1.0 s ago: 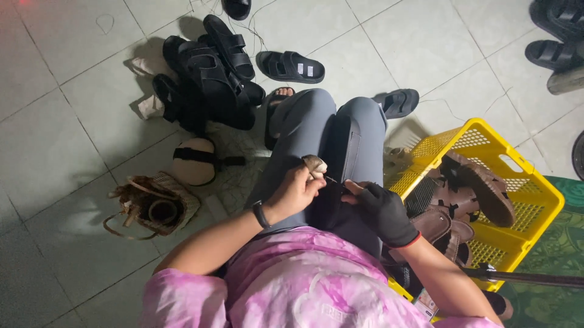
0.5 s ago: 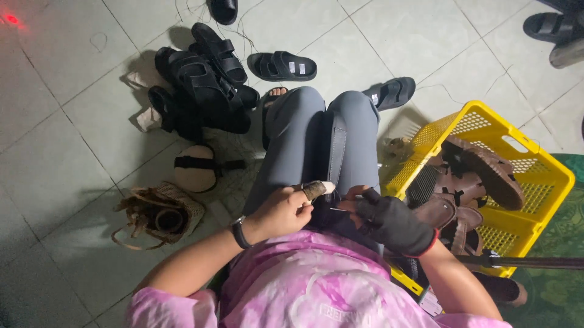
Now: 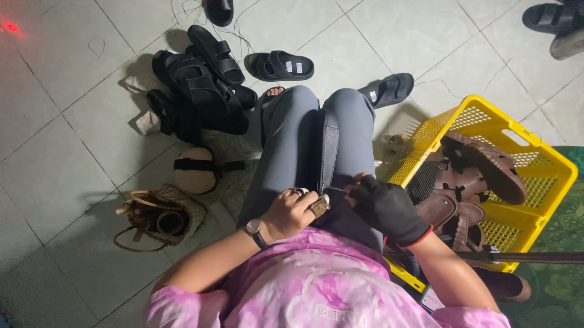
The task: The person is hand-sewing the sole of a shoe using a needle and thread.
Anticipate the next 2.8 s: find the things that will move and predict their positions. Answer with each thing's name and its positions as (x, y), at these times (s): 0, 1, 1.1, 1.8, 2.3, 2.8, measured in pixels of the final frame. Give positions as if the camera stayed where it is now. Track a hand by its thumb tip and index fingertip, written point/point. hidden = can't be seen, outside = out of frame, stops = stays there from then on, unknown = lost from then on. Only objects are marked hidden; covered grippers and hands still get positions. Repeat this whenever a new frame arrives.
metal sewing needle (awl): (339, 190) hidden hidden (484, 115) (345, 193) (349, 176)
dark sewing thread: hidden hidden hidden (334, 194) (317, 178) (309, 152)
left hand: (322, 204)/(312, 211) (325, 207)/(313, 209) (320, 206)/(312, 206) (317, 210)/(298, 202) (305, 159)/(308, 171) (301, 95)/(303, 112)
right hand: (350, 200)/(347, 194) (401, 180)/(396, 175) (441, 159)/(442, 151) (456, 149)/(473, 153) (346, 206)/(344, 197) (348, 195)/(345, 182)

